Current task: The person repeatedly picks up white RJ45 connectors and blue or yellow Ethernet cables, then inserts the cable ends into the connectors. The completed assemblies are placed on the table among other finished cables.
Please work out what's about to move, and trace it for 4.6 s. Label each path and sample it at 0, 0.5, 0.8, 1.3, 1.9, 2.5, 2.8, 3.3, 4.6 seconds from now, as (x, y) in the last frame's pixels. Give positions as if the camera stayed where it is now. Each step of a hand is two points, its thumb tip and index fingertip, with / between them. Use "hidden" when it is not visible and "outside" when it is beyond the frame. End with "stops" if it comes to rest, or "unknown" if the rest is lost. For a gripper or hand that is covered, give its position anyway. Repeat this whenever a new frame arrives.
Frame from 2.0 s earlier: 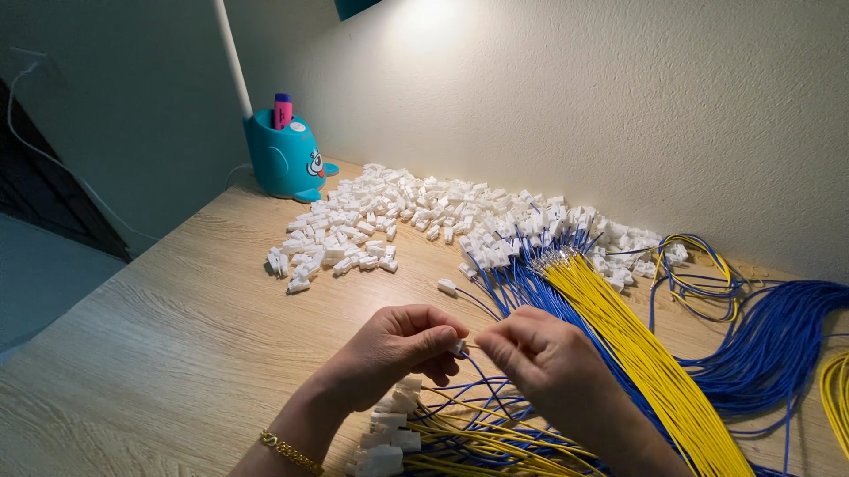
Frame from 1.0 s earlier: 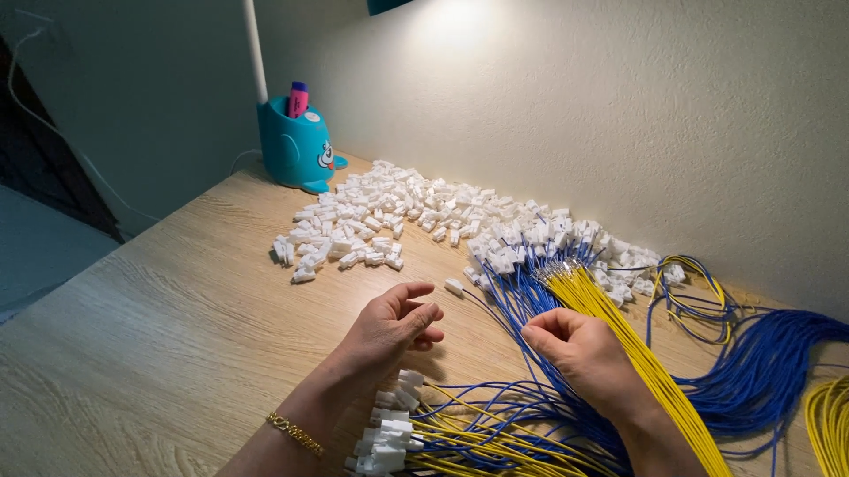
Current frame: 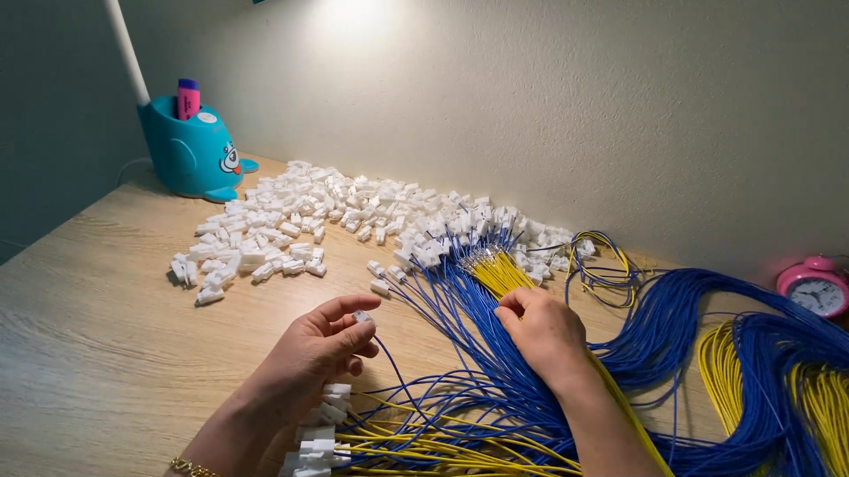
white connector with blue wire: (362, 318) (362, 321) (364, 323) (366, 323) (375, 330) (377, 337) (377, 327) (379, 325) (386, 332)
yellow wire with metal tip: hidden hidden hidden (499, 292) (444, 310) (408, 340) (414, 334) (410, 337) (401, 342)
left hand: (373, 326)/(380, 306) (355, 308)/(369, 298) (357, 311)/(372, 300) (359, 313)/(376, 301) (373, 320)/(384, 309) (381, 323)/(382, 332) (371, 315)/(385, 310) (369, 317)/(385, 307) (384, 325)/(390, 320)
right hand: (499, 309)/(501, 311) (509, 306)/(511, 316) (497, 299)/(501, 308) (490, 301)/(507, 310) (447, 317)/(443, 320) (412, 347)/(411, 347) (420, 338)/(421, 352) (414, 340)/(420, 359) (403, 344)/(404, 352)

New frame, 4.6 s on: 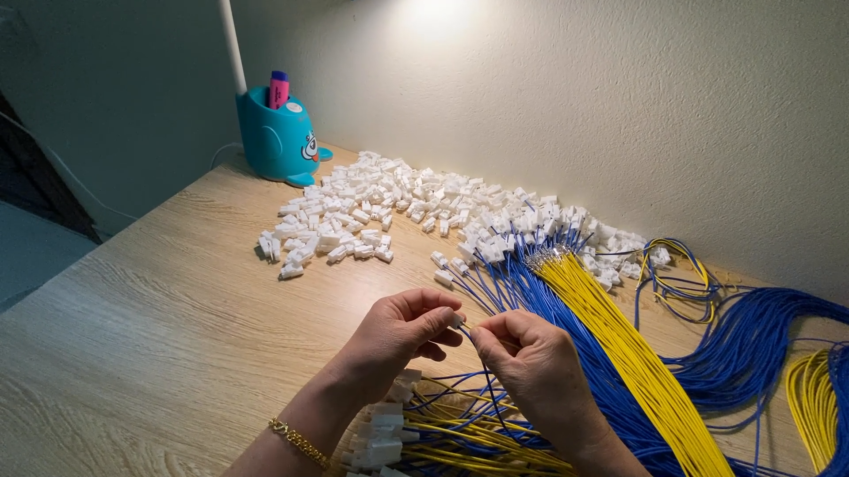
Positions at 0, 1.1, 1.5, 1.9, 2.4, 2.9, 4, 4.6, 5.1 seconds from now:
white connector with blue wire: (456, 321) (445, 311) (451, 318) (452, 321) (459, 329) (423, 347) (406, 365) hidden hidden
yellow wire with metal tip: (471, 331) (479, 324) (476, 328) (470, 331) (471, 333) (450, 366) hidden hidden hidden
white connector with blue wire: (443, 277) (443, 277) (443, 277) (443, 277) (443, 277) (443, 277) (429, 315) (420, 319) (422, 326)
white connector with blue wire: (439, 260) (439, 260) (439, 260) (439, 260) (439, 260) (439, 260) (411, 279) (429, 293) (438, 305)
left hand: (455, 314)/(460, 309) (437, 304)/(451, 296) (443, 310)/(455, 301) (446, 314)/(457, 303) (457, 321)/(461, 318) (430, 334)/(447, 324) (428, 297)/(429, 269) (424, 284)/(443, 286) (434, 299)/(450, 299)
right hand: (473, 334)/(473, 342) (485, 330)/(490, 348) (481, 330)/(488, 351) (476, 334)/(484, 353) (475, 335)/(482, 348) (497, 311)/(493, 313) (486, 339)/(486, 343) (496, 356)/(500, 364) (557, 299)/(567, 308)

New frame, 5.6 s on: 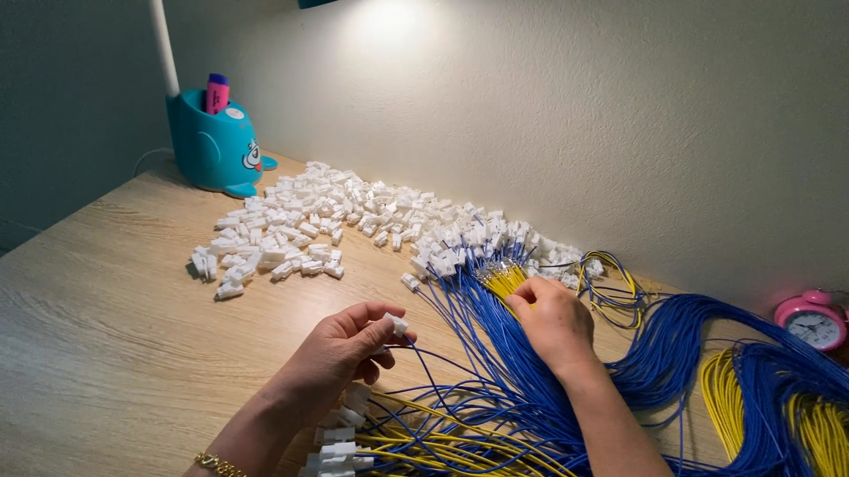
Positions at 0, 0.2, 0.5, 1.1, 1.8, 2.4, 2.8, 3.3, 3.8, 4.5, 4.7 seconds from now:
white connector with blue wire: (377, 347) (380, 345) (382, 350) (373, 361) (391, 361) (384, 347) (379, 338) (381, 324) (398, 329) (409, 336) (409, 335)
white connector with blue wire: (397, 325) (398, 326) (401, 328) (406, 336) (417, 347) (428, 357) (388, 416) (387, 408) stops
yellow wire with metal tip: (508, 297) (511, 307) (477, 327) (443, 348) (439, 352) (439, 359) (415, 425) hidden hidden hidden hidden
yellow wire with metal tip: hidden hidden hidden hidden hidden hidden hidden (501, 300) (468, 337) (455, 354) (455, 355)
left hand: (390, 322)/(403, 319) (397, 326)/(405, 320) (397, 325)/(407, 323) (401, 329)/(412, 331) (409, 340)/(421, 338) (422, 351)/(432, 350) (386, 350)/(395, 313) (399, 329)/(403, 318) (399, 329)/(408, 311) (409, 339)/(416, 319) (408, 338)/(413, 320)
right hand: (510, 297)/(516, 304) (513, 307)/(516, 311) (483, 336)/(477, 330) (451, 351)/(456, 368) (446, 360)/(446, 366) (442, 360)/(446, 371) (404, 419)/(425, 436) (504, 300)/(507, 311) (475, 346)/(470, 343) (461, 358)/(464, 374) (461, 357)/(467, 375)

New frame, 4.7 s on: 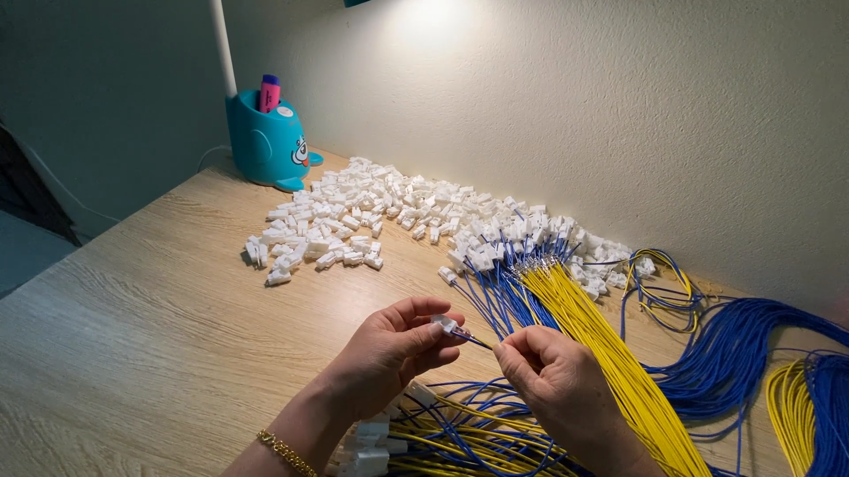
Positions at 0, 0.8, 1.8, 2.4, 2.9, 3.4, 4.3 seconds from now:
white connector with blue wire: (444, 325) (447, 326) (456, 339) (460, 337) (457, 339) stops
yellow wire with metal tip: (491, 347) (495, 340) (480, 353) (480, 348) (477, 350) stops
left hand: (444, 328)/(449, 311) (446, 330)/(447, 316) (455, 342)/(461, 328) (455, 335)/(463, 323) (454, 337)/(461, 330) (454, 340)/(458, 330) (447, 343)/(453, 329)
right hand: (496, 350)/(503, 368) (501, 350)/(506, 359) (485, 360)/(487, 366) (484, 354)/(488, 360) (481, 356)/(484, 364) (485, 359)/(486, 367) (479, 353)/(480, 365)

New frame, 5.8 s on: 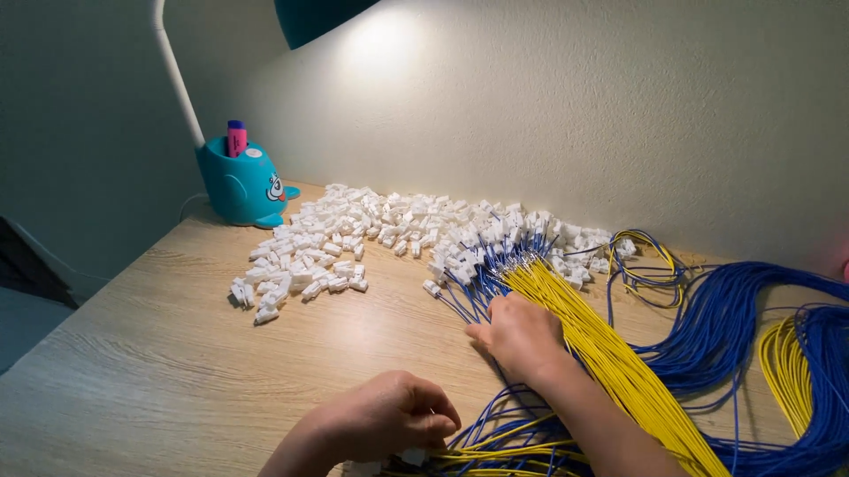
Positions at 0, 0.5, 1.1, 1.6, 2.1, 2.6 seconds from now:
white connector with blue wire: (413, 456) (415, 426) stops
yellow wire with metal tip: (451, 453) (452, 427) stops
pair of white connectors with blue wires: (434, 288) (433, 277) (399, 308) (404, 313) (420, 324) (430, 322)
yellow wire with metal tip: hidden hidden hidden (515, 290) (509, 299) (473, 316)
left hand: (447, 429)/(454, 437) (418, 306)/(414, 302) (408, 322)/(408, 295) (417, 303)/(417, 313) (416, 301)/(429, 304) (434, 312)/(445, 309)
right hand: (465, 325)/(496, 325) (482, 316)/(487, 330) (544, 296)/(542, 293) (514, 293)/(525, 300) (508, 302)/(516, 314) (478, 324)/(481, 325)

